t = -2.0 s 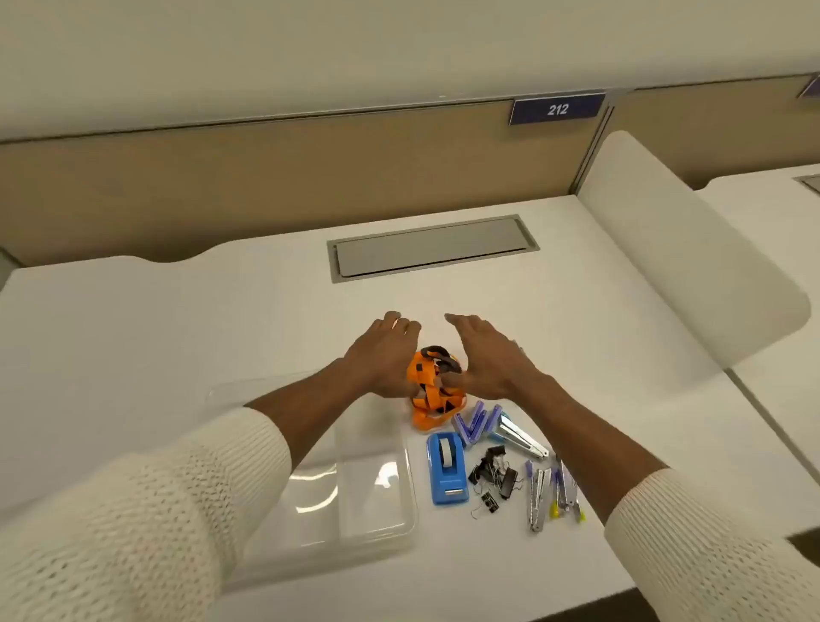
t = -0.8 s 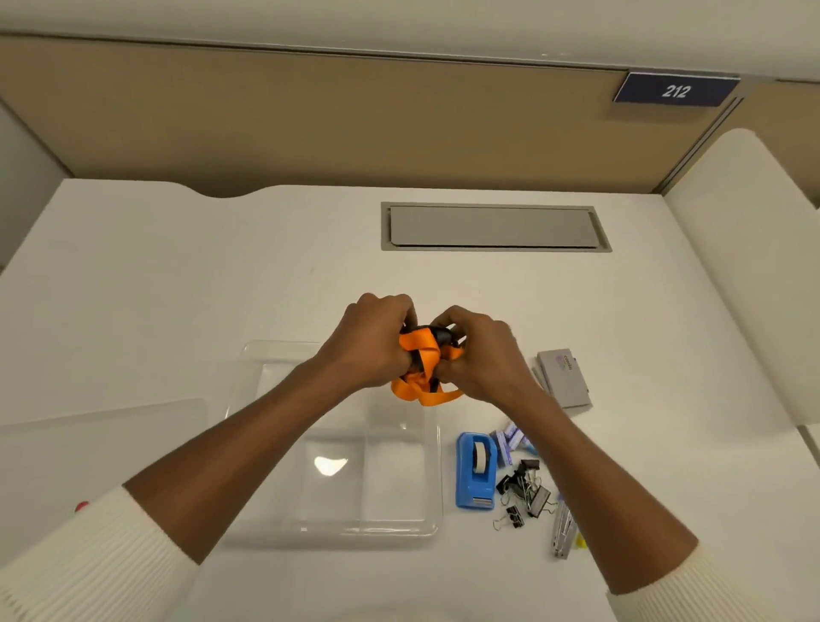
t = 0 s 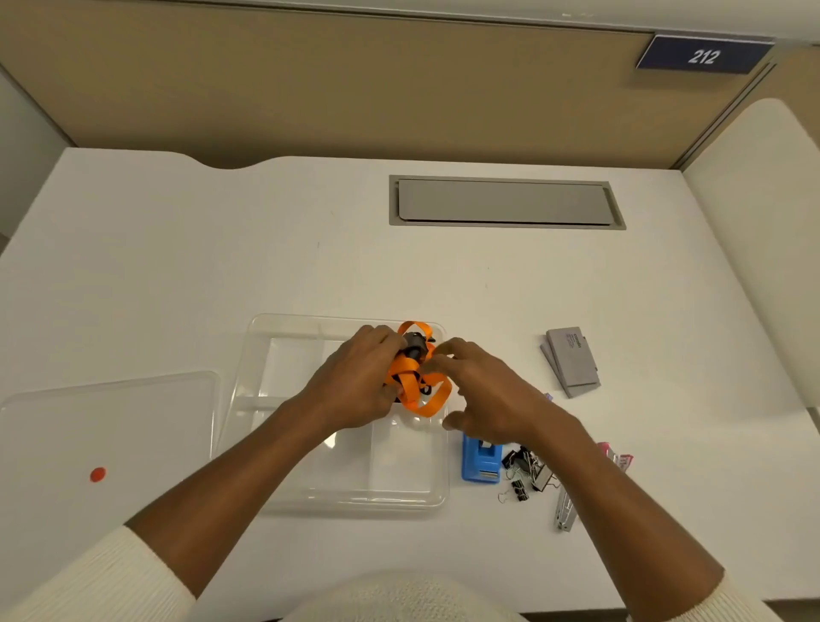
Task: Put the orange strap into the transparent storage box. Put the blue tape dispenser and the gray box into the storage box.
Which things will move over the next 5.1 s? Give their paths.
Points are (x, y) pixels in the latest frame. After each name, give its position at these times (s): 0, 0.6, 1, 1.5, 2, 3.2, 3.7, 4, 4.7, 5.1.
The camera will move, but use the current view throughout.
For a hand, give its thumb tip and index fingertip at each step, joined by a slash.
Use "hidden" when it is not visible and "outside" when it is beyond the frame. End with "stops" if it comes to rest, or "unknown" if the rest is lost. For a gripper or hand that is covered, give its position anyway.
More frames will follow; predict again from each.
blue tape dispenser: (482, 460) (482, 460) (482, 460) (482, 460) (482, 460) (503, 441) (314, 367) (278, 355) (289, 363) (290, 369)
flat gray boxes: (570, 360) (570, 360) (570, 360) (570, 360) (559, 346) (560, 328) (497, 317) (381, 326) (345, 346) (333, 356)
left hand: (402, 381)/(408, 347) (386, 380)/(398, 381) (396, 381)/(412, 342) (396, 381)/(400, 363) (509, 443)/(501, 385) (499, 474)/(506, 390) (318, 408)/(305, 325) (271, 390)/(272, 316) (284, 393)/(293, 337) (286, 404)/(292, 351)
right hand: (441, 419)/(420, 367) (445, 397)/(427, 386) (426, 376)/(420, 351) (432, 386)/(416, 358) (555, 343)/(566, 329) (545, 330)/(582, 294) (470, 321)/(510, 282) (349, 338)/(378, 291) (335, 353)/(357, 320) (323, 373)/(337, 344)

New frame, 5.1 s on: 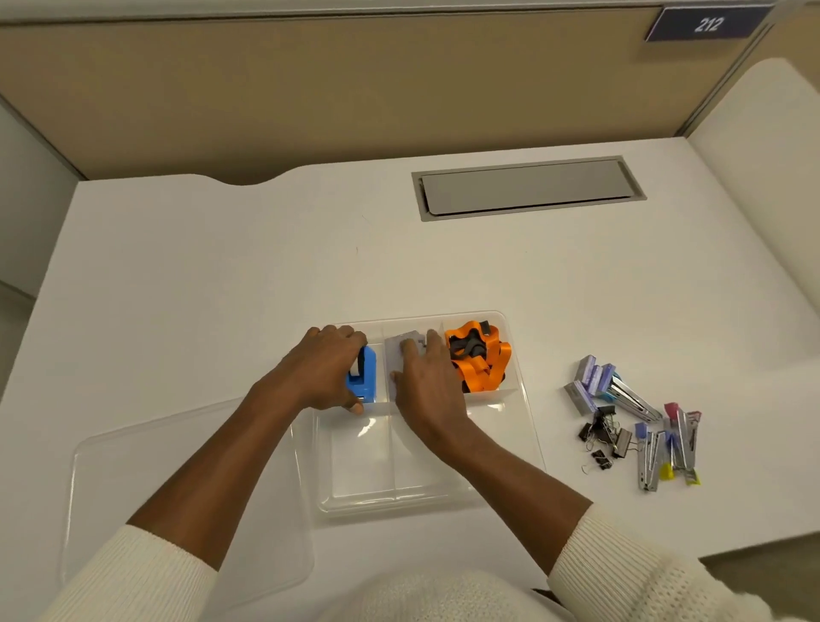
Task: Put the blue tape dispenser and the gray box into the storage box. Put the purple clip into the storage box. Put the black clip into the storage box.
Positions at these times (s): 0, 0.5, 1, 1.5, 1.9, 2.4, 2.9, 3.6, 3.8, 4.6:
bunch of small purple staple boxes: (589, 382) (589, 382) (589, 382) (601, 381) (599, 366) (600, 346) (541, 397) (504, 435) (502, 432) (494, 423)
left hand: (369, 409)/(363, 357) (431, 388)/(415, 349) (594, 409)/(578, 381) (580, 394)/(595, 366) (577, 399)/(588, 375) (569, 392)/(575, 390) (498, 418)/(485, 406) (504, 462)/(480, 404) (530, 449)/(518, 408) (592, 439)/(615, 418)
right hand: (396, 374)/(405, 344) (476, 374)/(476, 363) (630, 391)/(627, 369) (613, 396)/(587, 363) (596, 386)/(590, 361) (596, 365)/(605, 344) (538, 405)/(563, 401) (507, 437)/(526, 423) (563, 437)/(582, 414) (595, 464)/(620, 453)

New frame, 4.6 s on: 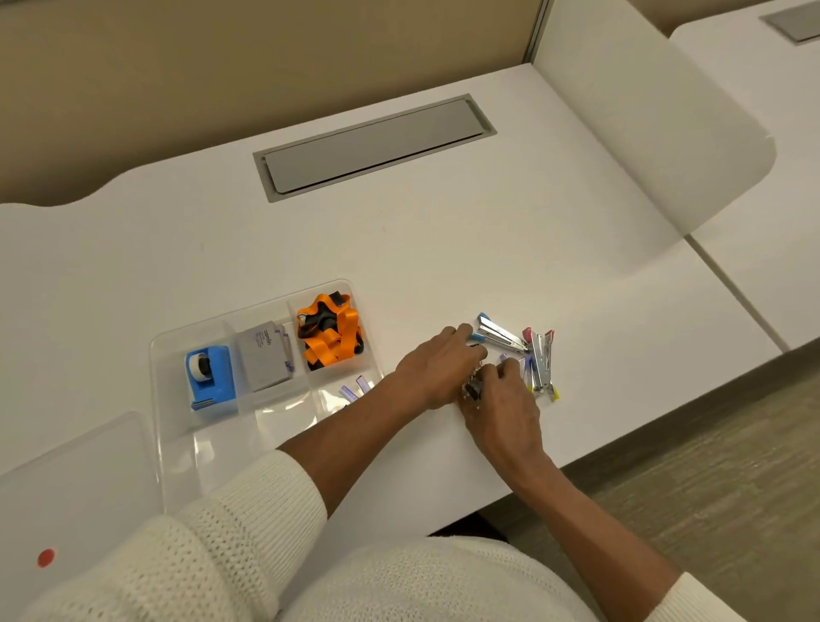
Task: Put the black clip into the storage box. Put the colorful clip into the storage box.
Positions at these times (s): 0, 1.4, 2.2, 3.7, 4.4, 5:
bunch of black binder clips: (473, 386) (480, 385) (477, 375) (288, 421) (282, 434) (282, 434)
left hand: (452, 382)/(471, 357) (461, 385)/(471, 350) (456, 380)/(458, 362) (279, 449)/(261, 419) (421, 380)/(406, 367) (477, 355)/(499, 329)
right hand: (462, 404)/(482, 388) (485, 399)/(484, 392) (478, 386)/(477, 380) (287, 432)/(274, 406) (453, 373)/(469, 351) (490, 373)/(556, 333)

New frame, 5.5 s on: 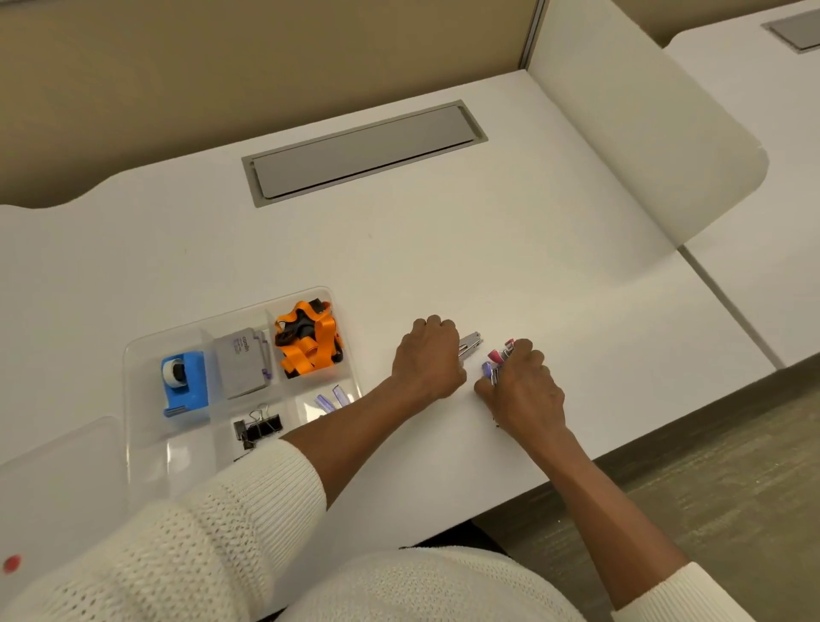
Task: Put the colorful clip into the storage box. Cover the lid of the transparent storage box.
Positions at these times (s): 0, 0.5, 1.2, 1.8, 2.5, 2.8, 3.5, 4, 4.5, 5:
silver stapler with teal tips: (468, 346) (428, 353) (147, 467) (119, 495) (85, 529) stops
bunch of colorful silver staplers: (497, 364) (476, 373) (226, 430) (211, 439) (180, 452) (171, 459) (193, 478) stops
transparent lid with red dot: (45, 526) (45, 526) (45, 526) (45, 526) (45, 526) (45, 526) (45, 526) (45, 526) (45, 526) outside
left hand: (456, 358)/(447, 342) (436, 369)/(419, 368) (175, 459)/(157, 475) (183, 470)/(153, 454) (135, 499)/(119, 507) (136, 507)/(134, 500) (127, 514)/(132, 508) (128, 505)/(120, 513) outside outside
right hand: (485, 372)/(517, 357) (454, 359)/(462, 357) (176, 426)/(189, 422) (160, 435)/(181, 430) (149, 464)/(184, 419) (157, 463)/(184, 424) (196, 480)/(203, 435) (200, 492)/(210, 460) (5, 583)/(35, 495) (21, 594)/(73, 481)

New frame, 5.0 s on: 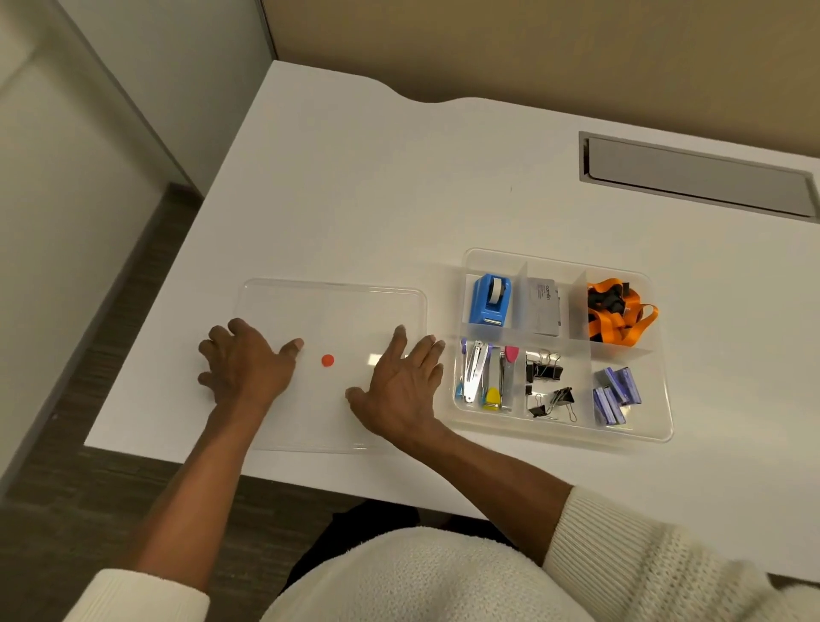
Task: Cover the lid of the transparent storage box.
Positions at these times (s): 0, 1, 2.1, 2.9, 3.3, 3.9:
transparent lid with red dot: (328, 360) (511, 323) (560, 339) stops
left hand: (301, 344)/(238, 336) (480, 313)/(422, 287) (534, 343)/(477, 290) (566, 352)/(488, 282) (566, 338)/(496, 246) (556, 336)/(497, 247)
right hand: (350, 389)/(406, 327) (539, 334)/(589, 294) (602, 362)/(649, 316) (591, 356)/(639, 311) (594, 329)/(641, 278) (592, 329)/(637, 274)

